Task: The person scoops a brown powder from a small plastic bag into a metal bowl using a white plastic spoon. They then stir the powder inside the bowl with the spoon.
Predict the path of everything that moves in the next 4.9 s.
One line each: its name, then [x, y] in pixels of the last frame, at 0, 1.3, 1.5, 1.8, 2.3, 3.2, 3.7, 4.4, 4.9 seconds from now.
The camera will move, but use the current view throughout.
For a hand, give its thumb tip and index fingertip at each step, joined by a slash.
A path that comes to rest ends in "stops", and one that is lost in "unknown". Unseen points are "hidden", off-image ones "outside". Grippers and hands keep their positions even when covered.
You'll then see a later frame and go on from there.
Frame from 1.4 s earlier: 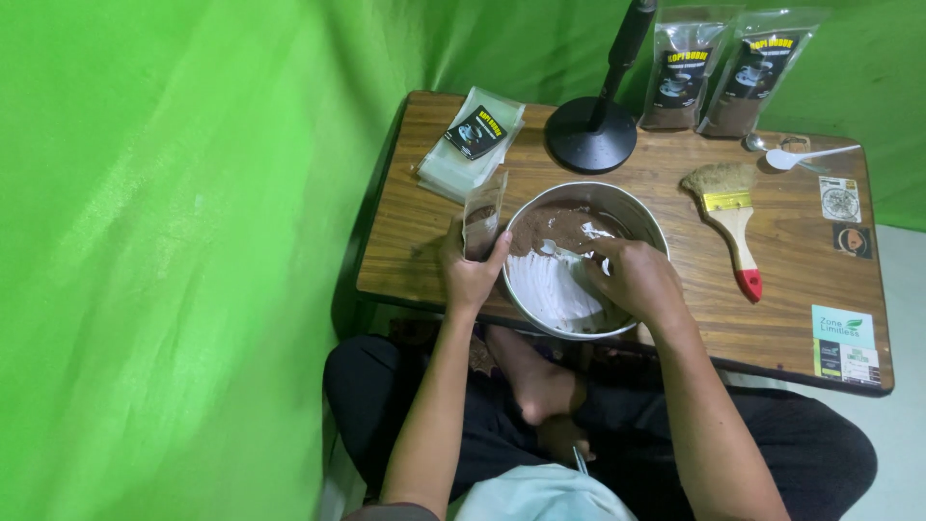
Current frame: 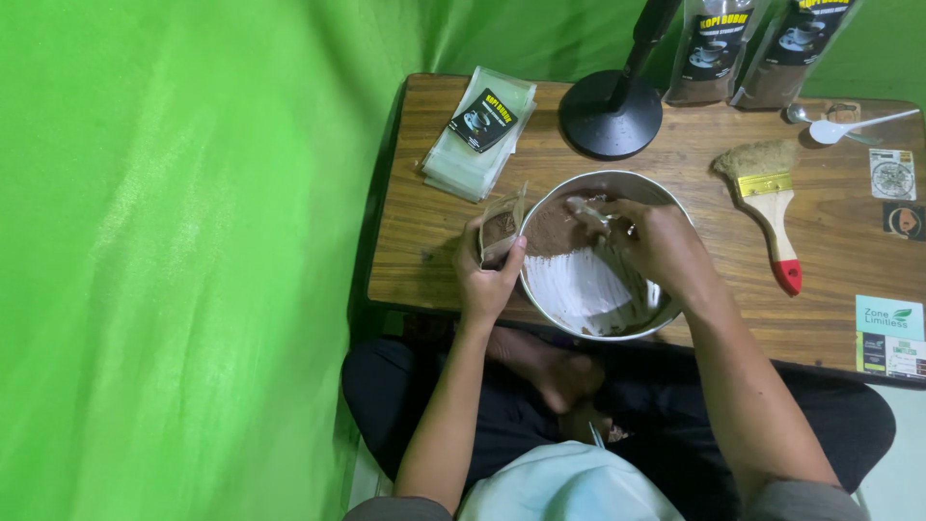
small white plastic spoon: [593, 214] [605, 208] [605, 207] [564, 232] [543, 259] [570, 235] [588, 274] [609, 299] [587, 273]
right hand: [618, 234]/[603, 216] [626, 235]/[621, 220] [624, 231]/[618, 221] [585, 242]/[574, 232] [569, 253]/[571, 249] [604, 240]/[607, 230] [602, 286]/[603, 283] [624, 311]/[622, 308] [602, 287]/[605, 285]

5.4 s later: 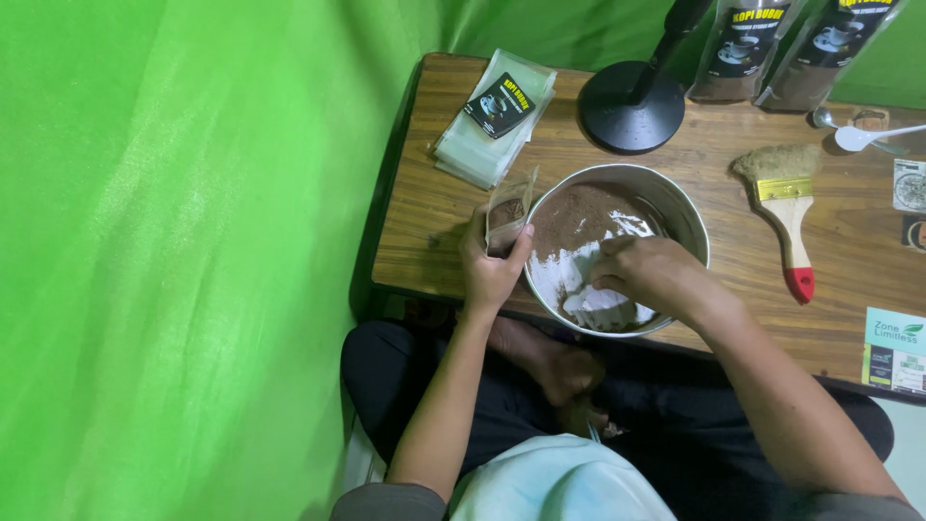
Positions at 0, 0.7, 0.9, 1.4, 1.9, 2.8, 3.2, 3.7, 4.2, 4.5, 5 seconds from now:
small white plastic spoon: [586, 262] [574, 234] [556, 254] [622, 202] [604, 222] [652, 213] [558, 218] [578, 244] [595, 192] [636, 228] [592, 217]
right hand: [595, 288]/[598, 286] [594, 250]/[601, 244] [562, 266]/[568, 267] [639, 219]/[642, 219] [625, 233]/[621, 222] [663, 234]/[671, 232] [571, 230]/[568, 221] [577, 270]/[579, 266] [604, 204]/[613, 198] [648, 239]/[646, 231] [620, 224]/[614, 205]

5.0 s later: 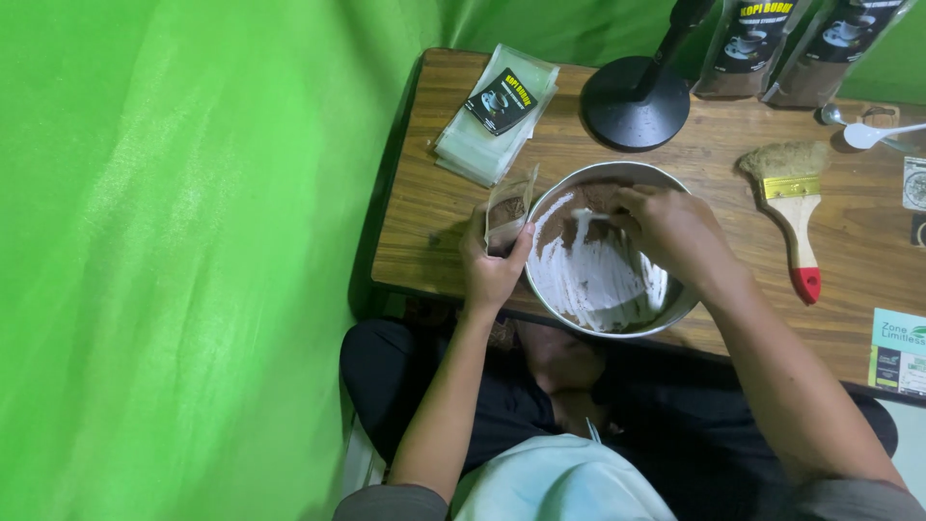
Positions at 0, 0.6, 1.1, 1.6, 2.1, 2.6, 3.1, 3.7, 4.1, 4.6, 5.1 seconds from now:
small clear plastic bag of brown powder: [506, 216] [506, 216] [506, 216] [508, 216] [508, 215] [510, 215] [511, 218] [510, 220] [510, 217] [511, 216] [475, 216]
small white plastic spoon: [593, 216] [574, 232] [559, 250] [650, 203] [625, 199] [635, 208] [548, 204] [528, 197] [679, 205] [690, 225] [690, 222]
left hand: [532, 226]/[511, 209] [531, 225]/[509, 207] [532, 226]/[511, 207] [531, 224]/[513, 214] [529, 225]/[509, 213] [529, 225]/[510, 211] [527, 231]/[509, 212] [527, 234]/[508, 215] [529, 231]/[511, 214] [533, 230]/[512, 211] [510, 229]/[489, 216]
right hand: [621, 223]/[615, 204] [580, 261]/[573, 254] [566, 263]/[561, 254] [664, 209]/[665, 202] [634, 205]/[633, 196] [653, 222]/[651, 211] [568, 213]/[559, 200] [560, 210]/[545, 198] [710, 187]/[706, 193] [706, 204]/[701, 199] [712, 203]/[704, 196]

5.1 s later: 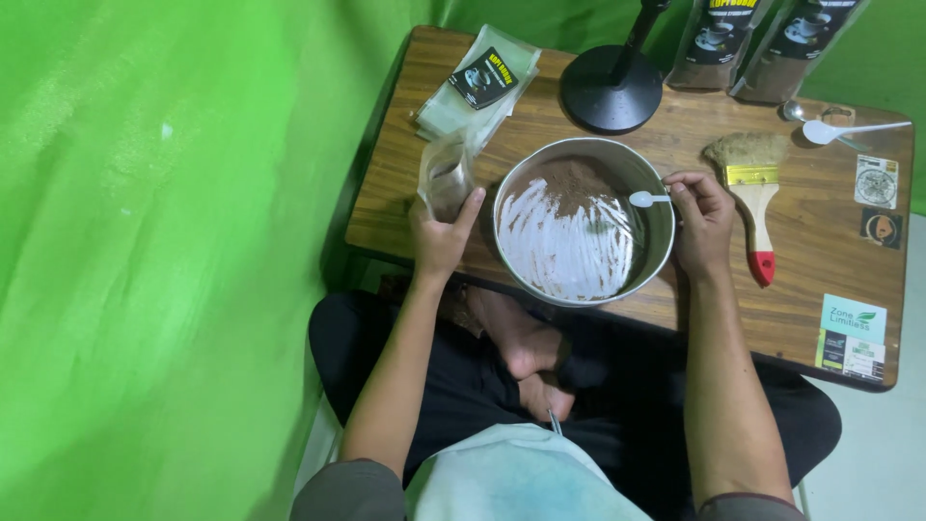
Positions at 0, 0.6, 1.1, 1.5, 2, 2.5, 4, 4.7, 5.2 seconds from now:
small clear plastic bag of brown powder: [447, 178] [452, 183] [450, 181] [466, 180] [467, 179] [455, 176] [474, 178] [469, 184] [458, 178]
left hand: [480, 193]/[461, 180] [484, 205]/[462, 194] [476, 224]/[434, 240] [476, 230]/[453, 245] [479, 223]/[460, 242] [472, 225]/[459, 244] [472, 228]/[458, 244] [473, 230]/[459, 244] [479, 239]/[432, 243]

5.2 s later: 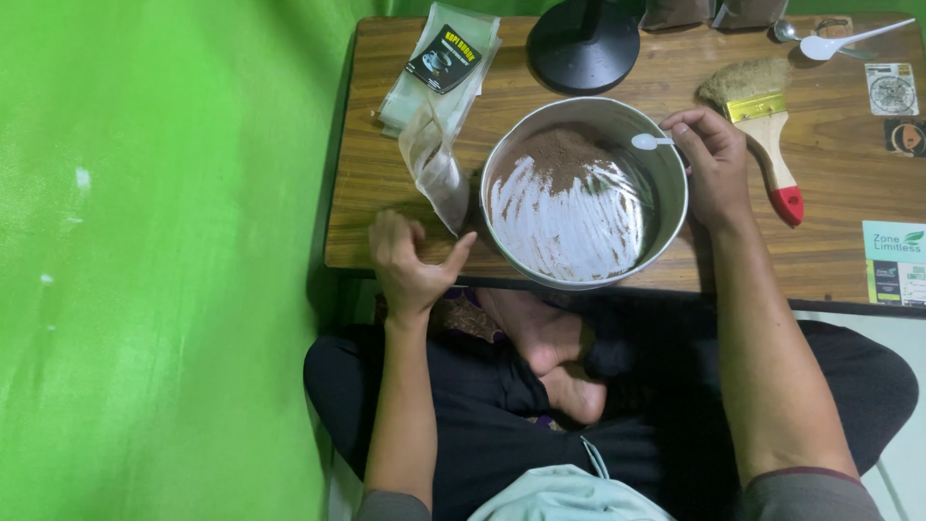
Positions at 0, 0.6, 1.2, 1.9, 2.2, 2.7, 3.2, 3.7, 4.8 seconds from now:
small clear plastic bag of brown powder: [435, 171] [449, 159] [451, 158] [450, 152] [448, 151] [446, 151] [443, 154] [444, 148] [445, 162]
small white plastic spoon: [655, 140] [660, 132] [587, 136] [579, 134] [585, 130] [492, 120] [459, 112] [670, 129] [655, 134]
left hand: [472, 234]/[420, 248] [486, 182]/[454, 137] [453, 210]/[447, 132] [456, 201]/[452, 130] [449, 195]/[453, 134] [447, 192]/[451, 137] [445, 194]/[448, 129] [448, 193]/[446, 131] [473, 211]/[450, 232]
right hand: [674, 123]/[662, 120] [691, 125]/[685, 121] [602, 146]/[597, 145] [592, 152]/[583, 136] [609, 149]/[602, 129] [521, 140]/[513, 122] [492, 126]/[473, 130] [696, 115]/[683, 114] [679, 118]/[667, 118]

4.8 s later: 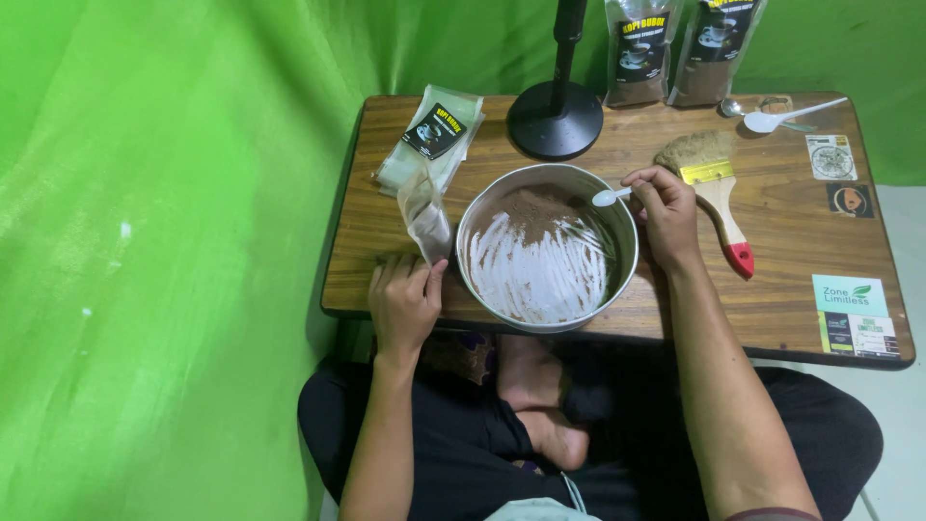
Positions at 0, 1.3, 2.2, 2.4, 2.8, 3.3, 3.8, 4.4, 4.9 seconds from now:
small clear plastic bag of brown powder: [425, 217] [423, 225] [416, 225] [437, 216] [435, 222] [438, 221] [433, 220] [439, 221] [444, 223]

